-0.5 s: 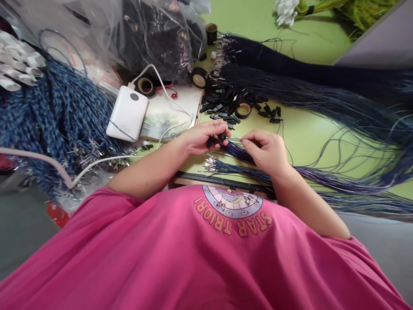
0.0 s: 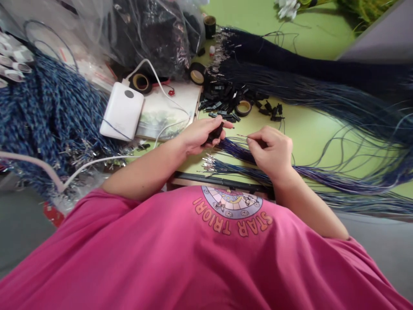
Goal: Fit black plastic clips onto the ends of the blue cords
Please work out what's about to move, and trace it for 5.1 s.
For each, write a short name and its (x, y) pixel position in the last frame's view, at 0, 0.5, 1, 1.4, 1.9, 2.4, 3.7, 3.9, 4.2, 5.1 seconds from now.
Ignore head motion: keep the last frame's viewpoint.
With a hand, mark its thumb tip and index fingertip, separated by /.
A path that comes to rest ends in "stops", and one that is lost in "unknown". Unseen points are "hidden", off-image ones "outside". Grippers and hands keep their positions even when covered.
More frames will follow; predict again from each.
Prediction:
handful of black plastic clips: (216, 133) (221, 137) (221, 141) (214, 136) (213, 135) (213, 139) (221, 139) (219, 136) (211, 120) (217, 128)
thin blue cord: (247, 138) (241, 140) (235, 145) (243, 138) (256, 132) (282, 129) (282, 129) (282, 129) hidden hidden
thin blue cord: hidden hidden hidden hidden hidden hidden (238, 145) (238, 142) (283, 119) (276, 125)
left hand: (228, 121)/(230, 128) (232, 147)/(228, 140) (231, 149)/(232, 144) (222, 144)/(228, 139) (219, 145)/(225, 142) (222, 149)/(228, 147) (232, 148)/(234, 144) (231, 143)/(232, 139) (219, 131)/(224, 119) (226, 139)/(224, 134)
right hand: (252, 138)/(246, 144) (248, 142)/(241, 148) (240, 146)/(236, 153) (247, 137)/(244, 139) (259, 135)/(254, 136) (231, 163)/(225, 161) (243, 149)/(234, 151) (238, 148)/(234, 148) (278, 115)/(282, 130) (236, 172)/(233, 173)

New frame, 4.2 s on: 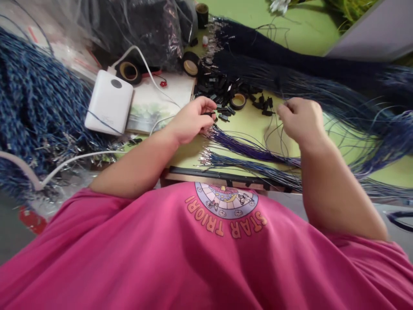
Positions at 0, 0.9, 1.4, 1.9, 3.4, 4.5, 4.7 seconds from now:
handful of black plastic clips: (208, 113) (214, 121) (217, 125) (220, 128) (219, 130) (215, 129) (215, 129)
thin blue cord: hidden hidden (231, 147) (241, 136) (241, 134) (232, 135) (232, 136)
left hand: (216, 124)/(220, 112) (223, 131)/(221, 126) (223, 136)/(225, 130) (224, 135)/(227, 129) (222, 136)/(225, 130) (228, 139)/(225, 133) (230, 140)/(225, 133)
right hand: (273, 108)/(276, 123) (234, 165)/(230, 167) (235, 149)/(230, 153) (244, 140)/(238, 140) (244, 135)/(238, 138) (238, 136)/(232, 141) (234, 138)/(229, 143)

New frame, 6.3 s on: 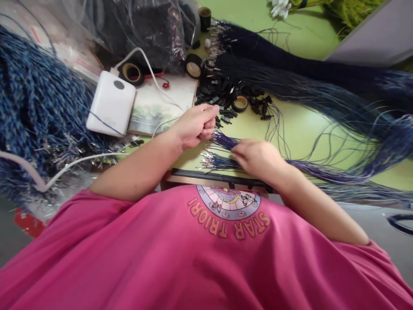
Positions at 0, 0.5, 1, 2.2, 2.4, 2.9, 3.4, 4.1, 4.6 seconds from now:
handful of black plastic clips: (211, 125) (222, 119) (225, 130) (220, 132) (221, 133) (212, 132) (215, 135) (225, 139) (226, 137)
thin blue cord: hidden hidden (242, 136) (238, 140) (235, 140) (242, 135) (268, 129) (282, 122) hidden
left hand: (222, 111)/(216, 112) (227, 125)/(225, 122) (230, 132)/(230, 128) (231, 141)/(232, 135) (227, 143)/(229, 139) (217, 145)/(223, 142) (221, 146)/(225, 142) (226, 146)/(229, 140) (228, 145)/(230, 138)
right hand: (239, 150)/(240, 153) (235, 157)/(233, 159) (246, 141)/(239, 146) (240, 142)/(237, 151) (239, 139)/(235, 144) (247, 136)/(244, 138) (266, 133)/(262, 136) (239, 151)/(232, 152) (248, 144)/(241, 146)

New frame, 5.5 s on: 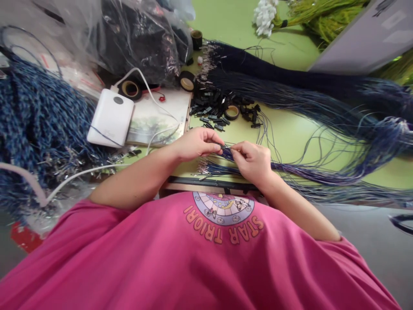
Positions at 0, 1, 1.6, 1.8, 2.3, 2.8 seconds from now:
handful of black plastic clips: (214, 143) (215, 140) (216, 142) (216, 142) (216, 141) (203, 129)
thin blue cord: (230, 148) (229, 145) (229, 146) (229, 146) (229, 146) (248, 128)
left hand: (220, 150)/(222, 146) (221, 144)/(223, 142) (221, 143)/(224, 142) (220, 145)/(223, 142) (225, 150)/(225, 146) (199, 131)/(204, 124)
right hand: (234, 149)/(230, 154) (234, 148)/(231, 154) (234, 148)/(231, 153) (234, 148)/(231, 154) (231, 148)/(228, 152) (248, 134)/(248, 138)

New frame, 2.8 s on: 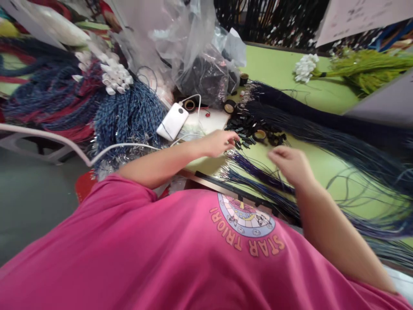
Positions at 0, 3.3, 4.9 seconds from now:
notebook with pale landscape cover: (204, 123) (214, 132) (223, 127)
left hand: (230, 143)/(235, 139) (167, 95)/(166, 93) (201, 111)/(196, 108)
right hand: (270, 154)/(269, 158) (215, 146)/(212, 142) unknown

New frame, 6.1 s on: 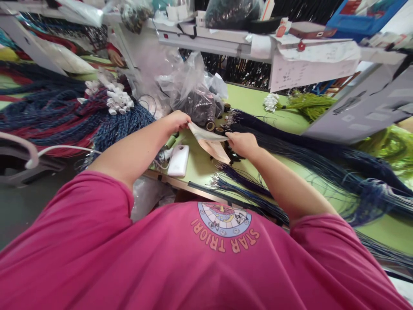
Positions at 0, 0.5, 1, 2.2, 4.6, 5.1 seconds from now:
notebook with pale landscape cover: (210, 141) (200, 139) (182, 133) outside (331, 19) hidden
right hand: (229, 141)/(227, 136) (228, 130)/(226, 133) (209, 156)/(206, 147) outside unknown

